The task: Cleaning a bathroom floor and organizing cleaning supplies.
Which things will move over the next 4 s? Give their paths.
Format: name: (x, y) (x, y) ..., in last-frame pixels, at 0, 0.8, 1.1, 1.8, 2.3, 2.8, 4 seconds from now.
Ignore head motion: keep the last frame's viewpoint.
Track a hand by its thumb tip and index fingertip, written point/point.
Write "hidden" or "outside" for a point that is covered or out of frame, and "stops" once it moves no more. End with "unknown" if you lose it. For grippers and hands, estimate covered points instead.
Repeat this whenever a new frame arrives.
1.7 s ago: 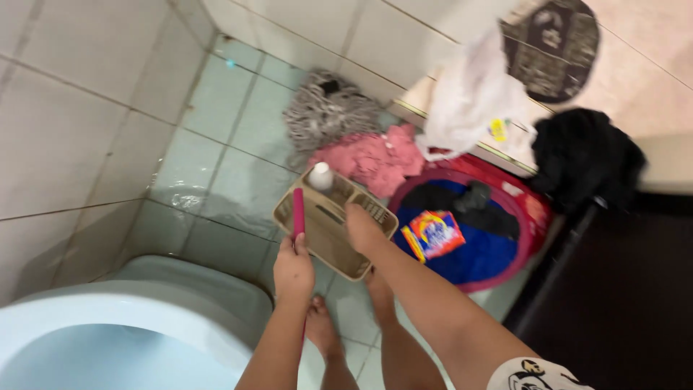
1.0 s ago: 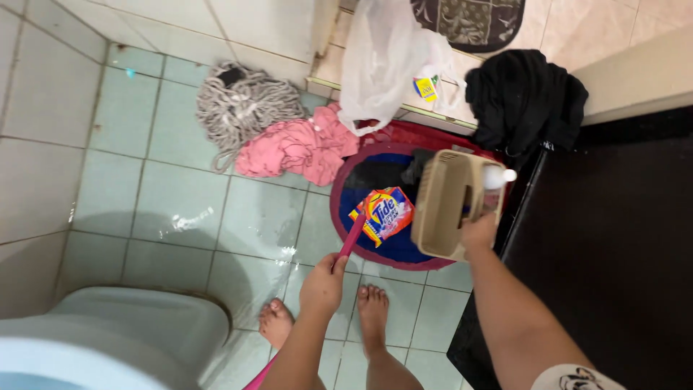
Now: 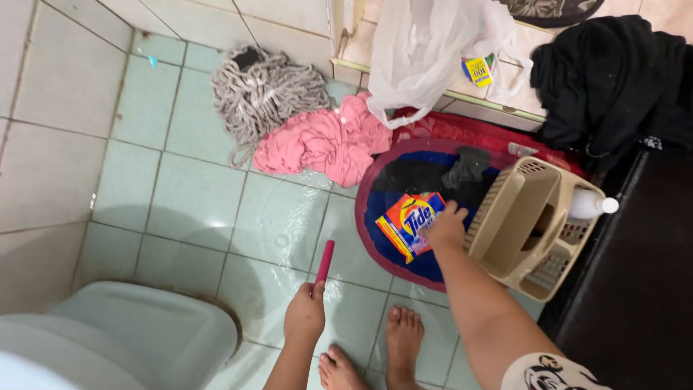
pink water hose: (324, 271) (300, 349) outside outside outside outside outside
Tide detergent packet: (414, 224) (424, 175) stops
left hand: (320, 282)/(316, 292) (304, 365)/outside outside outside outside outside outside
right hand: (418, 232)/(447, 205) (390, 278)/(395, 253) outside outside outside outside outside

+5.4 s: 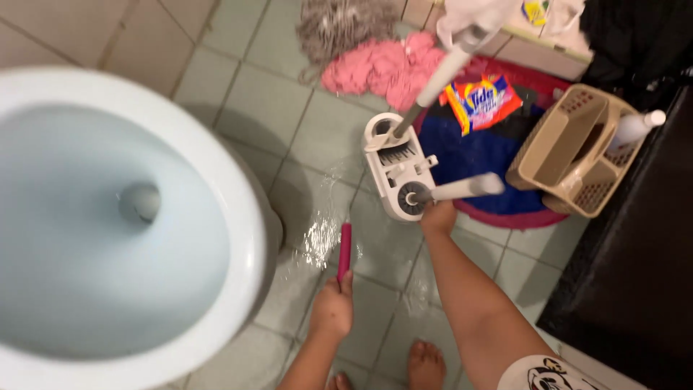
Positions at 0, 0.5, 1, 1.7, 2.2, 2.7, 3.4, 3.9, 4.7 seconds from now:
pink water hose: (344, 260) (338, 223) (334, 200) (314, 189) outside outside hidden hidden hidden
white toilet brush holder with brushes: (400, 167) (384, 147) (388, 150) (303, 82) stops
left hand: (347, 271)/(343, 289) (344, 232)/(350, 256) (341, 203)/(346, 230) (322, 198)/(324, 220) outside unknown
right hand: (428, 201)/(435, 188) (408, 198)/(405, 200) (401, 185)/(396, 184) (337, 139)/(324, 155) (332, 205)/(328, 211) (376, 328)/(427, 315) outside unknown

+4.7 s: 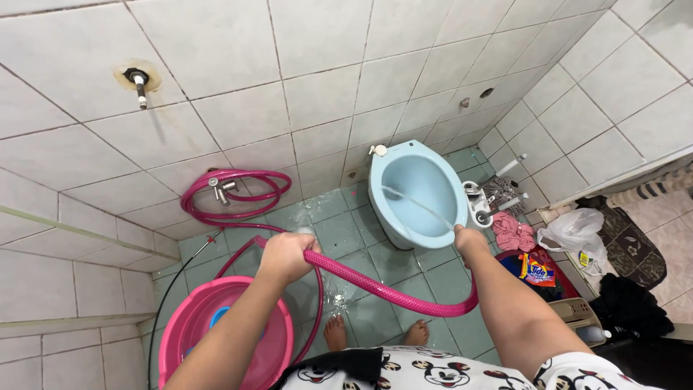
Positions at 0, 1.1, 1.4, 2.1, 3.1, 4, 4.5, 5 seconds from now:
pink water hose: (374, 287) (370, 300) (367, 289) (380, 220) (343, 158) (359, 174) (334, 192) (338, 210)
left hand: (317, 249)/(311, 253) (317, 261)/(313, 260) (324, 252)/(319, 252) (334, 187)/(325, 192) (422, 150)/(414, 147) (370, 166)/(352, 171) (341, 188)/(325, 196) (340, 205)/(321, 207)
right hand: (461, 220)/(464, 243) (442, 275)/(447, 293) (439, 264)/(445, 286) (440, 179)/(444, 197) (423, 140)/(426, 144) (377, 163)/(369, 175) (337, 212)/(352, 206) (349, 234)/(352, 242)

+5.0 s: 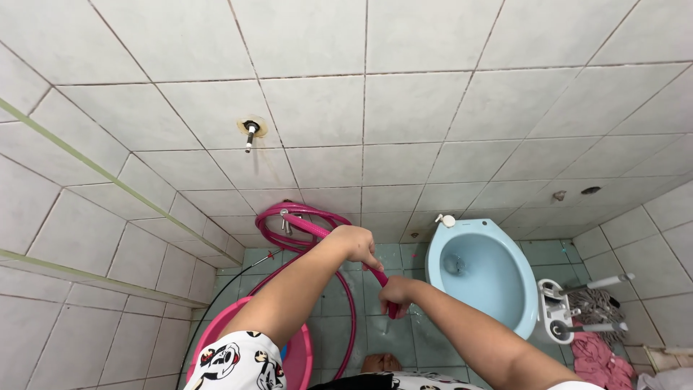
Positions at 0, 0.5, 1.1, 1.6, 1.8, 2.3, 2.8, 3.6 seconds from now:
pink water hose: (379, 275) (399, 280) (423, 252) (434, 229) (430, 241) (391, 274) (317, 281) (326, 256)
left hand: (380, 274)/(362, 268) (399, 276)/(378, 269) (428, 252)/(402, 253) (434, 234)/(413, 235) (426, 243)/(395, 245) (395, 284)/(372, 279) (317, 318)/(313, 310) (312, 251)/(312, 249)
right hand: (385, 302)/(386, 310) (403, 313)/(404, 317) (433, 266)/(439, 269) (461, 232)/(460, 223) (476, 223)/(466, 224) (413, 270)/(416, 275) (392, 311)/(390, 303) (386, 319)/(388, 316)

